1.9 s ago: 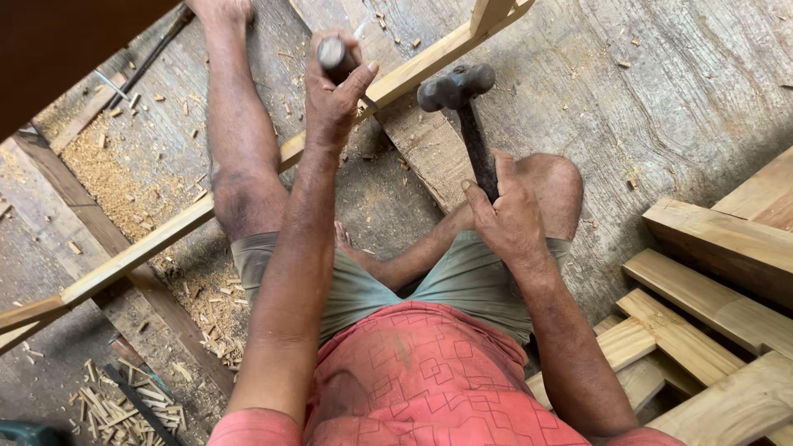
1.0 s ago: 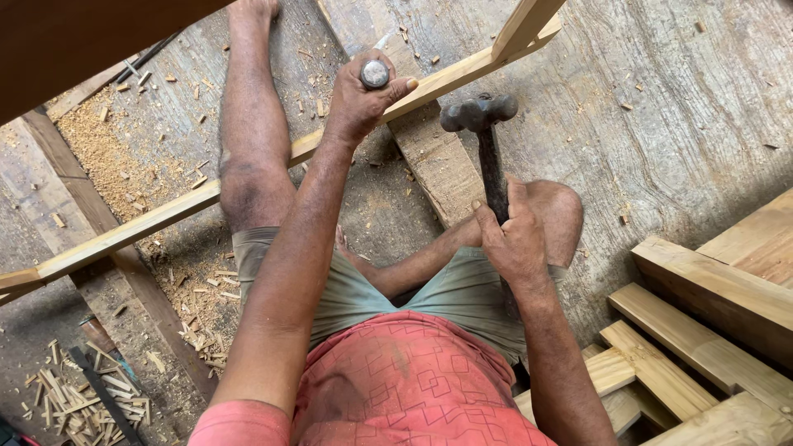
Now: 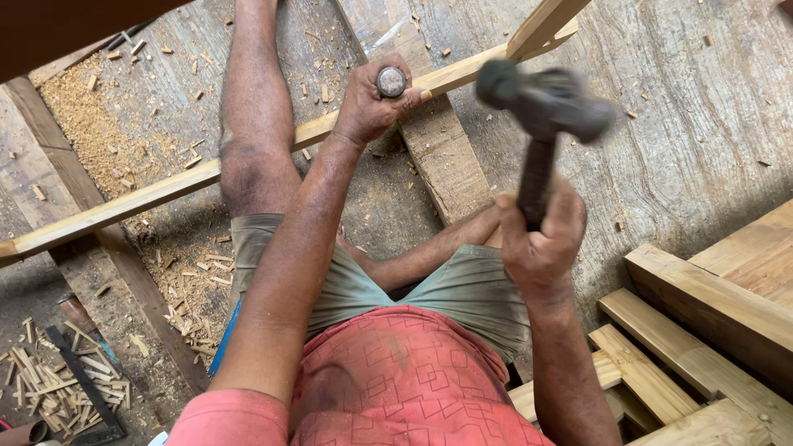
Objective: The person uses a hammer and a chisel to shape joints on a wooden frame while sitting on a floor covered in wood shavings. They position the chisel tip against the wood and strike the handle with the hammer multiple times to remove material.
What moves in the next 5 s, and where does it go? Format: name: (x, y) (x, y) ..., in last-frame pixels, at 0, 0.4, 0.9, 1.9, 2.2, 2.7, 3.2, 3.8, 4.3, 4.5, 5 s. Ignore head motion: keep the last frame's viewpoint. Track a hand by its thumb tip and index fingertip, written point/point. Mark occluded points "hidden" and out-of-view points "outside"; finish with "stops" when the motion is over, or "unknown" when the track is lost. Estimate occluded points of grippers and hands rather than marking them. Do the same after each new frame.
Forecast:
ball-peen hammer: (540, 155) (443, 107) (443, 111) (441, 134) (497, 174) (537, 213) (529, 212) (525, 214) (524, 215) (519, 215) (511, 173)
wooden-handled chisel: (388, 87) (378, 81) (385, 86) (378, 80) (370, 70) (373, 76) (364, 85) (360, 90) (361, 95) (358, 86) (367, 81)
left hand: (428, 92)/(407, 90) (422, 89)/(410, 76) (416, 91)/(410, 83) (410, 74)/(399, 78) (407, 59)/(376, 46) (405, 67)/(387, 68) (398, 72)/(383, 73) (390, 71)/(374, 77) (390, 75)/(376, 83) (386, 66)/(372, 74) (400, 66)/(384, 74)
right hand: (501, 196)/(531, 171) (450, 154)/(466, 122) (449, 161)/(466, 131) (444, 181)/(459, 153) (481, 219)/(500, 191) (516, 238)/(524, 236) (509, 238)/(519, 235) (508, 240)/(517, 237) (508, 240)/(517, 237) (505, 241)/(519, 232) (497, 208)/(525, 178)

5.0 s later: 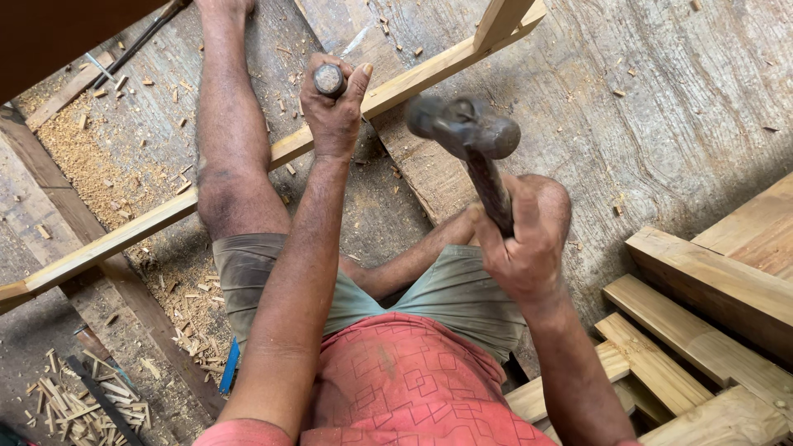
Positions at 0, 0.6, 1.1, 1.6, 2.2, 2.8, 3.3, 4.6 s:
ball-peen hammer: (484, 173) (408, 106) (397, 114) (404, 116) (403, 115) (397, 106) (444, 147) (491, 166)
wooden-handled chisel: (333, 87) (344, 85) (336, 88) (336, 89) (340, 84) (346, 84) (303, 82) (334, 67)
left hand: (366, 67)/(351, 78) (383, 82)/(375, 73) (377, 78)/(366, 69) (372, 84)/(367, 73) (378, 77)/(366, 59) (382, 77)/(374, 66) (335, 68)/(322, 77) (361, 46)/(348, 51)
right hand: (473, 211)/(499, 178) (418, 149)/(435, 112) (409, 159)/(424, 119) (416, 158)/(430, 122) (414, 157)/(427, 128) (417, 152)/(429, 127) (444, 194)/(464, 162) (476, 208)/(496, 178)

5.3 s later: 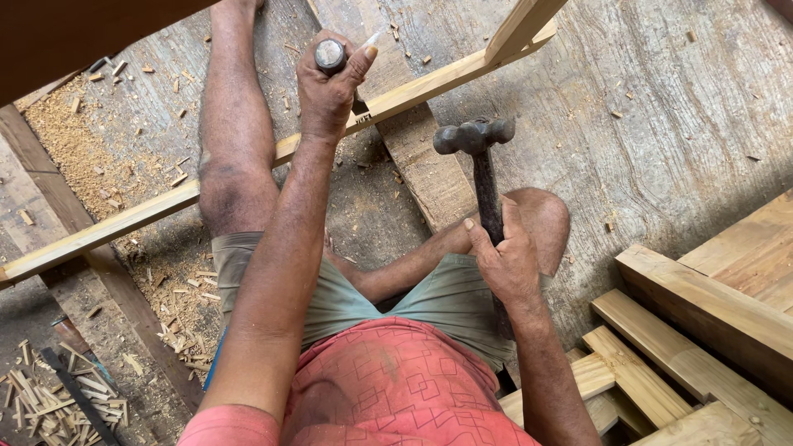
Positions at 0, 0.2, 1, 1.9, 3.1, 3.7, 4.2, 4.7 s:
ball-peen hammer: (486, 183) (486, 185) (459, 132) (410, 99) (458, 131) (429, 119) (395, 115) (436, 125)
wooden-handled chisel: (339, 72) (338, 73) (340, 65) (348, 75) (351, 66) (345, 74) (339, 84) (326, 83)
left hand: (371, 52)/(356, 64) (367, 51)/(354, 63) (373, 50)/(355, 55) (386, 76)/(371, 69) (390, 64)/(370, 67) (383, 70)/(367, 65) (374, 72)/(364, 65) (356, 66)/(345, 73)
right hand: (469, 224)/(489, 196) (469, 225)/(489, 199) (447, 180)/(476, 140) (409, 146)/(430, 117) (445, 180)/(478, 142) (421, 160)/(446, 121) (405, 153)/(419, 121) (430, 172)/(457, 137)

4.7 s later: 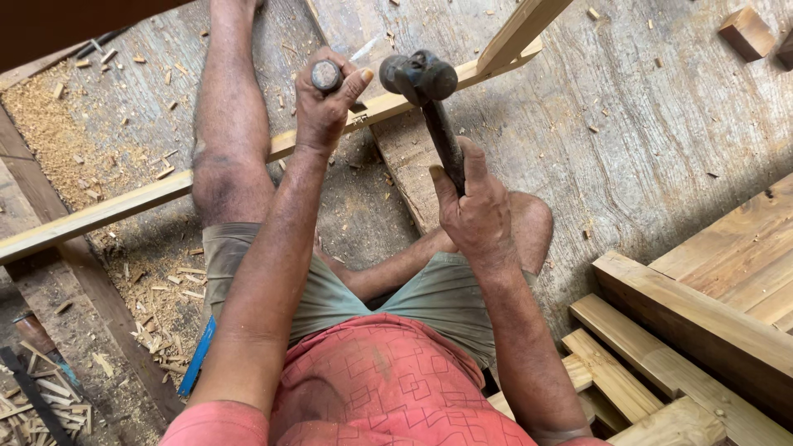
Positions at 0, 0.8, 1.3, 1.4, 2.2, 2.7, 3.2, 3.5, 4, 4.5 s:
ball-peen hammer: (440, 128) (443, 134) (431, 118) (415, 119) (419, 142) (453, 132) (407, 90) (387, 98) (461, 133) (473, 133)
wooden-handled chisel: (335, 84) (343, 92) (351, 88) (347, 92) (337, 78) (352, 75) (348, 80) (348, 87) (359, 72) (355, 81)
left hand: (364, 70)/(353, 76) (380, 82)/(363, 87) (380, 81)/(367, 76) (381, 80)/(367, 77) (366, 64)/(355, 72) (388, 72)/(370, 77) (381, 72)/(368, 67) (387, 80)/(374, 85) (396, 78)/(374, 68) (396, 85)/(375, 82)
right hand: (432, 171)/(458, 139) (432, 172)/(462, 138) (428, 158)/(456, 126) (409, 147)/(427, 124) (416, 180)/(436, 150) (438, 173)/(471, 140) (415, 138)/(431, 120) (404, 142)/(422, 115) (446, 174)/(472, 146) (451, 176)/(483, 143)

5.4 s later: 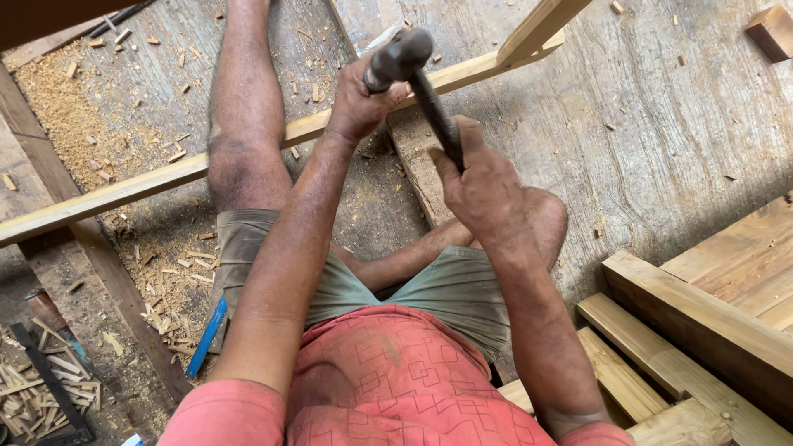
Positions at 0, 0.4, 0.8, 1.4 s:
ball-peen hammer: (430, 105) (429, 121) (463, 133) (425, 118)
left hand: (414, 86)/(404, 72) (403, 88)/(391, 87) (404, 59)/(389, 65) (405, 83)/(406, 77)
right hand: (434, 151)/(452, 128) (428, 157)/(441, 136) (448, 177)/(474, 146) (430, 158)/(447, 132)

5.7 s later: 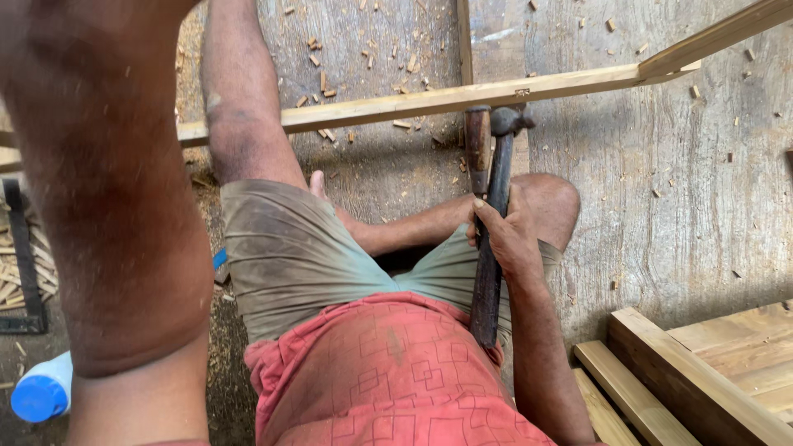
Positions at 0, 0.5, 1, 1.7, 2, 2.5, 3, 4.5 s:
ball-peen hammer: (499, 192) (504, 204) (500, 215) (490, 159) (522, 212) (513, 226) (515, 227) (507, 148)
wooden-handled chisel: (478, 161) (487, 178) (481, 182) (433, 124) (374, 82) (385, 95) (379, 101) (391, 75)
long wooden frame: hidden hidden (449, 109) (421, 105) stops
right hand: (478, 202)/(485, 199) (488, 211)/(492, 204) (483, 217)/(488, 210) (471, 187)/(483, 168) (505, 231)/(517, 220) (497, 241)/(504, 230) (500, 242)/(507, 230) (486, 175)/(501, 168)

